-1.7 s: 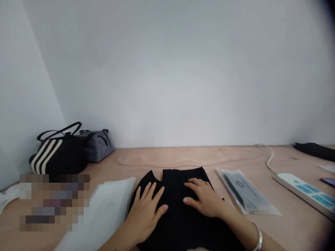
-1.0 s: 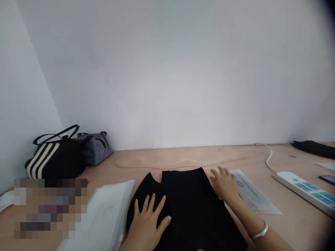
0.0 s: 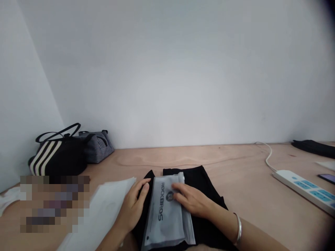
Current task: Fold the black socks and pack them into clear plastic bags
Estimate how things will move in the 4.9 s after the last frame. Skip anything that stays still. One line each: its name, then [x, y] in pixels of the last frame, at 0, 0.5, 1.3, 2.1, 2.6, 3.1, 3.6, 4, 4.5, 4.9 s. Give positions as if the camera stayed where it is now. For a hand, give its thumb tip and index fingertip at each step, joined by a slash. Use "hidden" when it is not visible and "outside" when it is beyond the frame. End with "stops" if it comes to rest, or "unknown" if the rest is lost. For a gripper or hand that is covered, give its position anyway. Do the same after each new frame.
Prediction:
black fabric hood: [167, 212] [170, 209] [169, 210] [168, 214] [169, 217] [170, 215] [171, 212] [196, 198] [199, 198] [199, 192]
left hand: [147, 185]/[151, 181] [183, 209]/[180, 188] unknown
right hand: [178, 196]/[170, 193] [190, 200]/[188, 186] [180, 180]/[180, 185] [182, 182]/[182, 188] [187, 210]/[190, 217] [195, 207]/[193, 209] [174, 193]/[178, 197] [192, 182]/[194, 183] [199, 171]/[201, 168] [184, 195]/[183, 180]

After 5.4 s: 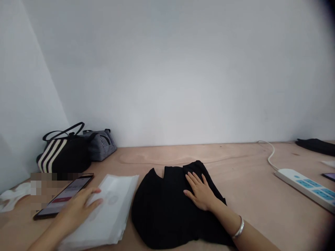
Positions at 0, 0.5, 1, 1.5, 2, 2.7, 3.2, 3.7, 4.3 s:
black fabric hood: [200, 192] [200, 192] [201, 192] [201, 190] [190, 191] [190, 187] [180, 183] [181, 186] [180, 188]
left hand: [103, 197]/[101, 191] [177, 203]/[172, 186] unknown
right hand: [185, 191]/[186, 176] [186, 190]/[187, 175] [202, 176]/[206, 174] [205, 173]/[206, 170] [171, 181]/[172, 172] [208, 192]/[195, 181] [213, 190]/[198, 182] [207, 186]/[200, 184] [203, 172]/[196, 171]

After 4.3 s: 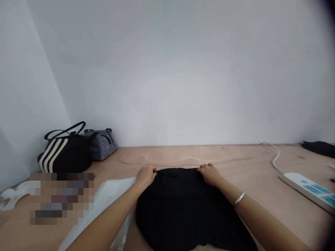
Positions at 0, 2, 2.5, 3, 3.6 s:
black fabric hood: [181, 190] [184, 202] [176, 159] [175, 157] [173, 183]
stack of black fabric hoods: [186, 227] [184, 209] [174, 160] [175, 155] [175, 155]
right hand: [205, 174]/[197, 173] [192, 242]/[191, 216] [183, 174]/[182, 165] [182, 170]/[185, 161] [206, 190]/[197, 187]

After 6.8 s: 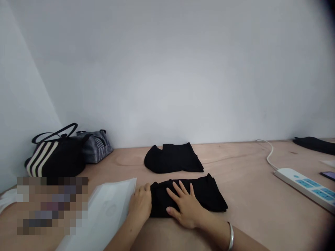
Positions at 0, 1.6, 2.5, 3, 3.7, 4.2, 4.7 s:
clear plastic zip bag with logo: [103, 213] [103, 213] [103, 213] [103, 213] [103, 213] [102, 215] [153, 217]
black fabric hood: [183, 196] [180, 195] [180, 197] [178, 201] [182, 206] [193, 193] [194, 192]
left hand: [146, 195]/[149, 185] [173, 224]/[156, 198] [177, 215]/[179, 190] [165, 225]/[177, 200] [176, 210]/[178, 194] [132, 197]/[125, 202] [166, 199]/[167, 207]
right hand: [169, 207]/[168, 188] [196, 179]/[198, 160] [188, 219]/[181, 190] [195, 208]/[183, 196] [185, 216]/[176, 197] [189, 201]/[189, 185] [194, 208]/[185, 186]

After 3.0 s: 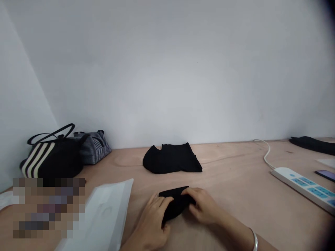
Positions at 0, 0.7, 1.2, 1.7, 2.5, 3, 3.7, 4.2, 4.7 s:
clear plastic zip bag with logo: [101, 214] [101, 214] [99, 218] [151, 218] [157, 207] [157, 205] [168, 196] [171, 195] [173, 196]
black fabric hood: [176, 202] [180, 207] [191, 193] [192, 192] [186, 200] [185, 205] [181, 220] [178, 210] [178, 207]
left hand: [163, 226]/[175, 201] [174, 210]/[176, 195] [129, 198]/[122, 203] [164, 200]/[165, 208] [171, 195]/[174, 198] [173, 191]/[176, 197] [178, 231]/[183, 206] [173, 223]/[181, 205] [166, 219]/[180, 207]
right hand: [193, 208]/[181, 197] [182, 217]/[174, 198] [187, 202]/[187, 186] [192, 209]/[184, 187] [182, 202]/[175, 192] [173, 205]/[168, 194] [193, 240]/[180, 205] [192, 218]/[183, 203] [195, 212]/[186, 209]

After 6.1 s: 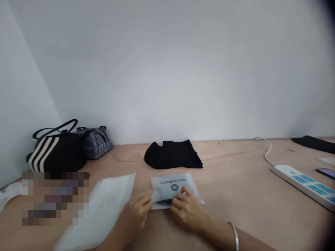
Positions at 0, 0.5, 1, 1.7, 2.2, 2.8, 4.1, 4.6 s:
clear plastic zip bag with logo: [175, 190] [181, 194] [179, 192] [218, 186] [243, 181] stops
black fabric hood: [175, 192] [181, 195] [179, 194] [216, 187] [240, 182] stops
black fabric hood: hidden hidden hidden hidden hidden [173, 154] [177, 208] [177, 210]
left hand: [145, 208]/[150, 215] [158, 217]/[166, 201] [178, 212]/[174, 188] [156, 200]/[148, 185] [158, 192]/[157, 179] [166, 166]/[165, 162] [164, 226]/[167, 200] [161, 182]/[159, 182]
right hand: [173, 209]/[176, 214] [202, 215]/[200, 206] [181, 215]/[173, 186] unknown

